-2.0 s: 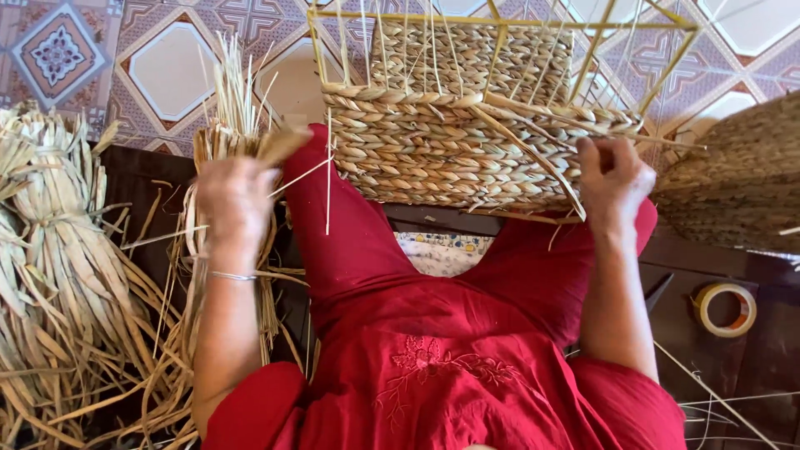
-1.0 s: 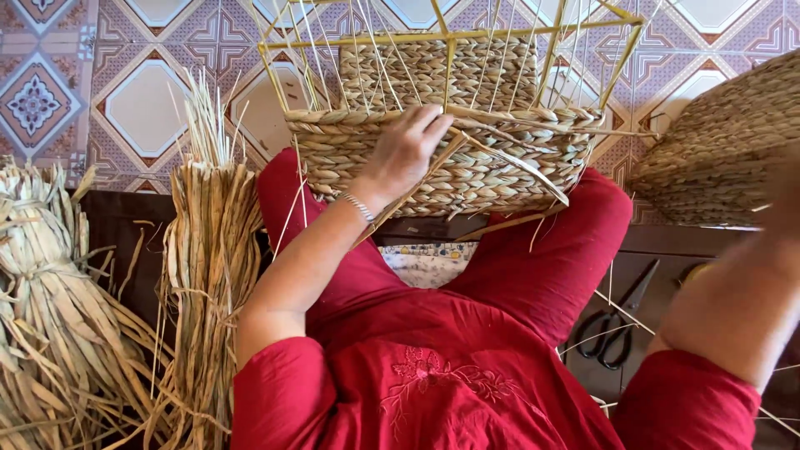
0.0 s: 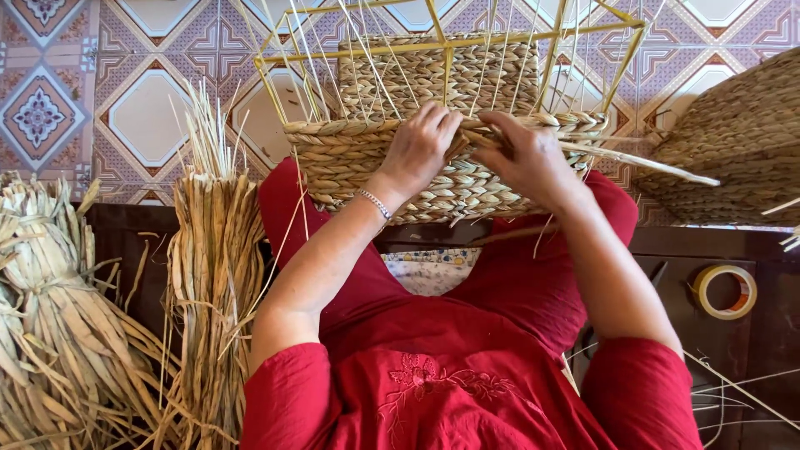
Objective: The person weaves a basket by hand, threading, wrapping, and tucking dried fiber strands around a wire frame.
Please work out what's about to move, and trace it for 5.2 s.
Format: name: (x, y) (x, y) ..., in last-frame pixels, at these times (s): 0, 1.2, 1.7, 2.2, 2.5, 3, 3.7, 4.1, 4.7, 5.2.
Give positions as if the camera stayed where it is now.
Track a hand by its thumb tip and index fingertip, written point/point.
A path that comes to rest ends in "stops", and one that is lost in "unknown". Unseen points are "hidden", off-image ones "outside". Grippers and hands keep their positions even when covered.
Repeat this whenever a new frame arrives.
woven basket with yellow wire frame: (444, 135) (433, 132) (434, 127) (435, 128) (435, 129) (431, 129) (427, 128) stops
tan dried fiber weaving strands: (562, 146) (524, 180) (538, 165) (535, 174) (553, 137) (567, 88) (563, 127) (553, 156) (588, 141) (560, 152)
left hand: (443, 125)/(456, 112) (463, 127)/(456, 125) (451, 81)/(457, 79) (452, 103)/(456, 82) (452, 96)/(444, 56) (458, 115)/(479, 104) (468, 113)/(468, 115) (470, 93)/(468, 70) (478, 127)/(493, 114) (501, 126)/(493, 116)
right hand: (483, 144)/(485, 127) (496, 121)/(519, 117) (550, 140)/(553, 133) (543, 170)/(550, 144) (502, 156)/(501, 139) (536, 82)/(541, 87) (502, 120)/(521, 109) (514, 127)/(528, 119) (528, 113)/(525, 116) (513, 118)/(520, 123)

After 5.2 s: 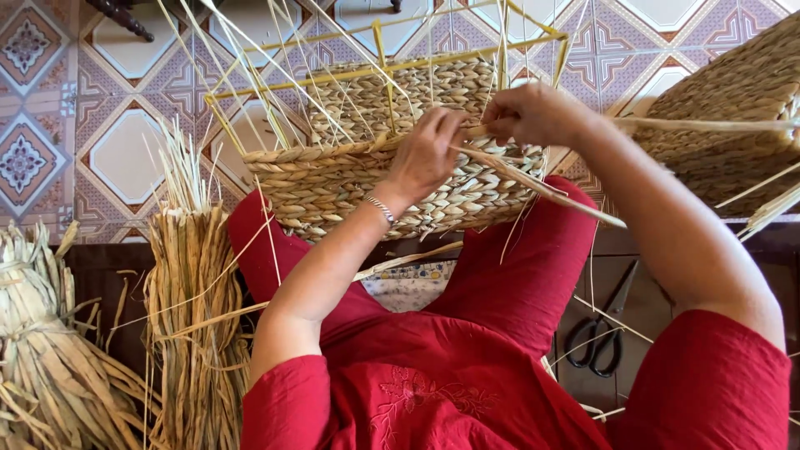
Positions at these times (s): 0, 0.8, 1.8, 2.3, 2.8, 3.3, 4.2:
woven basket with yellow wire frame: (394, 145) (386, 140) (385, 140) (381, 137) stops
tan dried fiber weaving strands: (531, 156) (550, 143) (548, 123) (541, 141) (581, 156) (559, 127) (573, 142)
left hand: (471, 136)/(463, 126) (450, 93)/(444, 65) (474, 117)/(469, 109) (459, 107)/(457, 109) (470, 98)/(484, 89) (477, 122)/(479, 126) (481, 95)/(477, 88)
right hand: (483, 126)/(491, 131) (502, 148)/(510, 141) (515, 104)/(520, 107) (489, 123)/(510, 108) (521, 139)/(515, 126) (525, 75)/(533, 72) (515, 117)/(533, 110)

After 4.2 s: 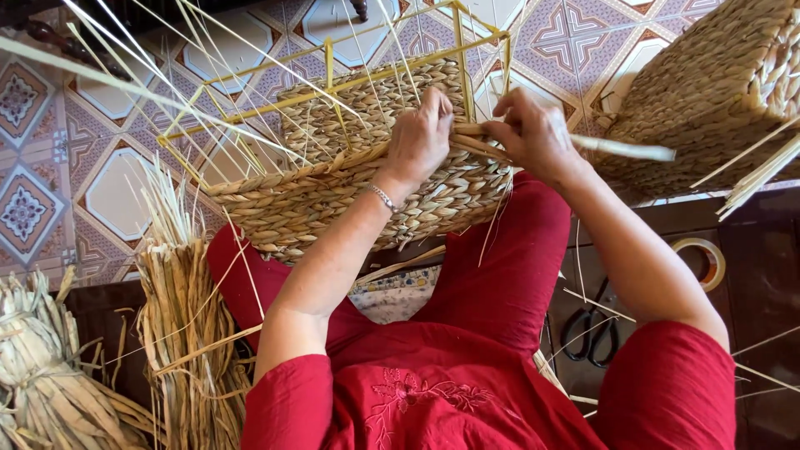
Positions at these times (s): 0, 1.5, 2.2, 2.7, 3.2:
long flat dried fiber strand: (360, 280) (360, 280) (360, 280) (316, 302) (338, 251)
left hand: (450, 110)/(445, 103) (469, 135)/(462, 132) (423, 72)/(418, 60) (343, 297)/(339, 294) (343, 254)/(348, 254)
right hand: (484, 127)/(502, 119) (488, 123)/(513, 117) (505, 125)/(515, 126) (511, 116)/(518, 118) (523, 125)/(526, 122)

